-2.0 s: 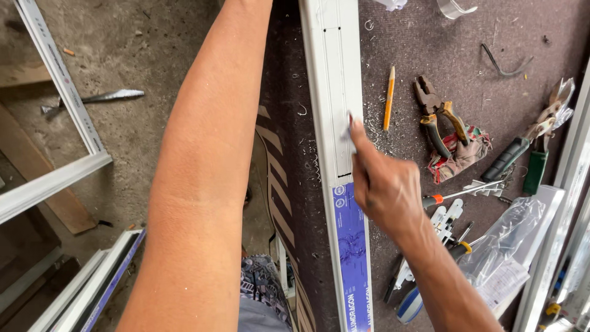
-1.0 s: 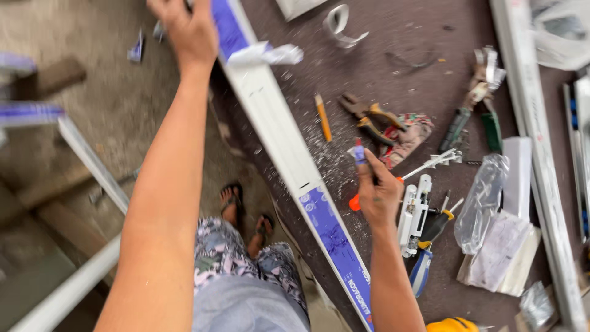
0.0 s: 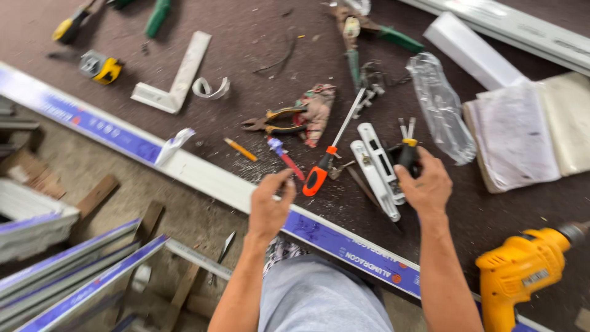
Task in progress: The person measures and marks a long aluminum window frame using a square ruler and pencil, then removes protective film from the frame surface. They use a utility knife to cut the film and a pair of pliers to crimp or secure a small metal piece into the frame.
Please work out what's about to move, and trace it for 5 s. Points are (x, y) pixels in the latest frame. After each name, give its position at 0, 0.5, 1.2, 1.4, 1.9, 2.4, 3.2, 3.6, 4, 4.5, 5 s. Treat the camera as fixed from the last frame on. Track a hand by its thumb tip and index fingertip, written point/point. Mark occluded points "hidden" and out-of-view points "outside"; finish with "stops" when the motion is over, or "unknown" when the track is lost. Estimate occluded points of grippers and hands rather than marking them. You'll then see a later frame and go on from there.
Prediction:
pliers with yellow and black handles: (274, 122) (302, 138) (303, 225) (302, 224) (307, 236) (309, 227) (306, 232) (305, 229) (308, 224) (308, 219) (309, 218)
screwdriver with yellow and black handle: (407, 152) (445, 181) (297, 223) (271, 219) (271, 218) (257, 216) (273, 222) (273, 221) (262, 221) stops
left hand: (287, 183)/(285, 169) (298, 143)/(292, 126) (255, 233)/(249, 229) (249, 230)/(242, 229) (241, 226)/(235, 227) (245, 221)/(241, 235) (246, 222)/(240, 237) (247, 222)/(241, 236) (245, 220)/(241, 234) stops
right hand: (400, 167)/(418, 149) (447, 184)/(445, 168) (288, 236)/(290, 214) (260, 233)/(259, 211) (253, 228)/(257, 207) (242, 227)/(243, 209) (259, 231)/(260, 210) (260, 230)/(259, 209) (244, 231)/(252, 213) (243, 232)/(249, 216) (248, 227)/(253, 214)

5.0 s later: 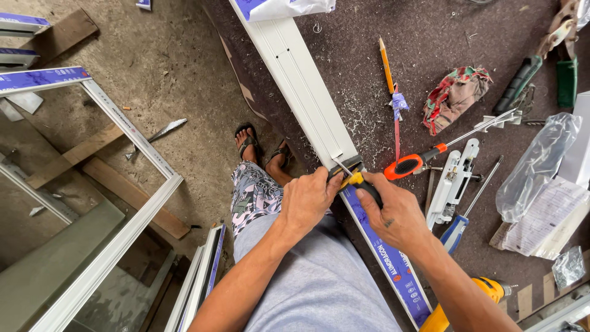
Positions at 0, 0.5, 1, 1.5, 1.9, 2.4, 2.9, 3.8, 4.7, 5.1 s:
pliers with yellow and black handles: (339, 174) (339, 171) (337, 170) (340, 171) (338, 168) (337, 169) (339, 170) (335, 165) (332, 165) (330, 163)
screwdriver with yellow and black handle: (360, 183) (361, 179) (361, 170) (362, 178) (360, 171) (359, 175) (359, 177) (358, 172) (357, 172) (352, 172)
left hand: (341, 177)/(323, 185) (340, 172)/(321, 182) (338, 171)/(320, 182) (342, 174)/(322, 182) (339, 173)/(321, 182) (339, 172)/(321, 182) (339, 172)/(321, 180) (335, 168)/(319, 177) stops
right hand: (359, 194)/(364, 178) (362, 187)/(374, 186) (362, 181)/(376, 180) (361, 187)/(368, 169) (361, 189)/(370, 170) (357, 184)/(364, 165) (357, 185)/(362, 169) (355, 183)/(363, 172) (357, 184)/(371, 183) (349, 183)/(364, 177)

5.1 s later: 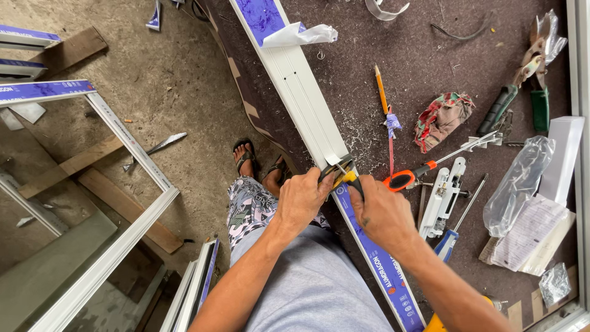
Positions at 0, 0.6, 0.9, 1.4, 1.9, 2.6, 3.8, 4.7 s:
pliers with yellow and black handles: (332, 172) (331, 172) (330, 168) (331, 164) (330, 166) (331, 162) (331, 160) (326, 158)
screwdriver with yellow and black handle: (352, 180) (347, 171) (346, 171) (352, 172) (351, 167) (351, 173) (351, 169) (347, 160)
left hand: (334, 176)/(318, 186) (332, 173)/(318, 183) (333, 169)/(318, 179) (331, 167)/(316, 177) (331, 166)/(314, 177) (331, 165)/(315, 176) (329, 163)/(315, 172) (325, 159)/(310, 170)
right hand: (349, 190)/(364, 185) (346, 181)/(361, 180) (345, 179)/(357, 176) (348, 179)/(360, 176) (350, 177)/(365, 177) (349, 179)/(363, 179) (348, 177)/(361, 172) (345, 171)/(360, 170)

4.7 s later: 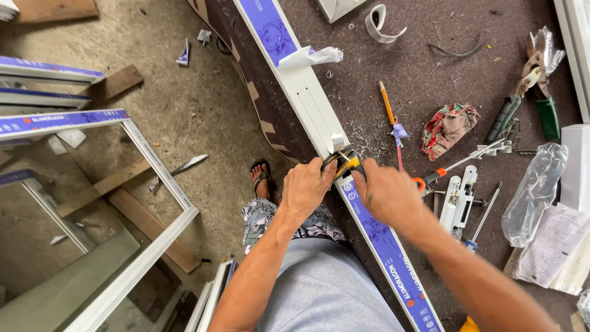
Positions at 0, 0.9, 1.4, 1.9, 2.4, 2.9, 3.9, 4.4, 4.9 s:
pliers with yellow and black handles: (336, 162) (332, 161) (333, 162) (332, 160) (332, 156) (337, 156) (338, 153) (343, 150) (346, 146)
screwdriver with yellow and black handle: (356, 164) (353, 159) (354, 161) (352, 161) (352, 158) (356, 162) (360, 158) (367, 155) (369, 152)
left hand: (334, 163)/(320, 174) (332, 161)/(318, 174) (333, 160)/(318, 171) (333, 157)/(318, 168) (332, 155)/(318, 166) (337, 154)/(322, 164) (339, 150)/(324, 161) (345, 147)/(329, 159) (347, 147)/(331, 158)
right hand: (355, 174)/(369, 174) (355, 173)/(370, 173) (353, 171)/(368, 172) (352, 169)/(367, 169) (351, 168)/(365, 167) (353, 167)/(367, 167) (357, 163)/(371, 161) (366, 158)/(378, 156) (369, 159)/(381, 158)

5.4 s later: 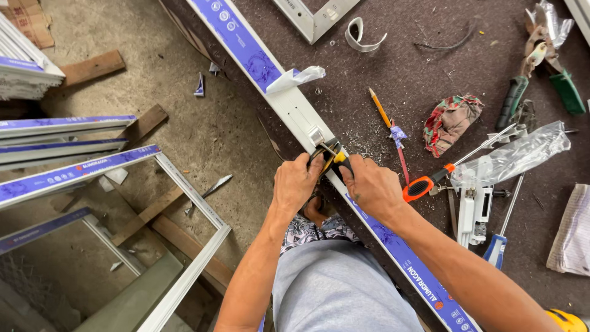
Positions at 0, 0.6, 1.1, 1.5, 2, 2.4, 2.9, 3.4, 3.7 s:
screwdriver with yellow and black handle: (342, 160) (341, 160) (338, 154) (335, 145) (334, 144) (333, 145) (334, 145) (337, 150) (335, 153)
right hand: (341, 168)/(355, 164) (337, 166)/(352, 164) (337, 161)/(353, 161) (334, 157)/(352, 156) (333, 155)/(350, 154) (334, 155)/(351, 154) (334, 157)/(351, 156) stops

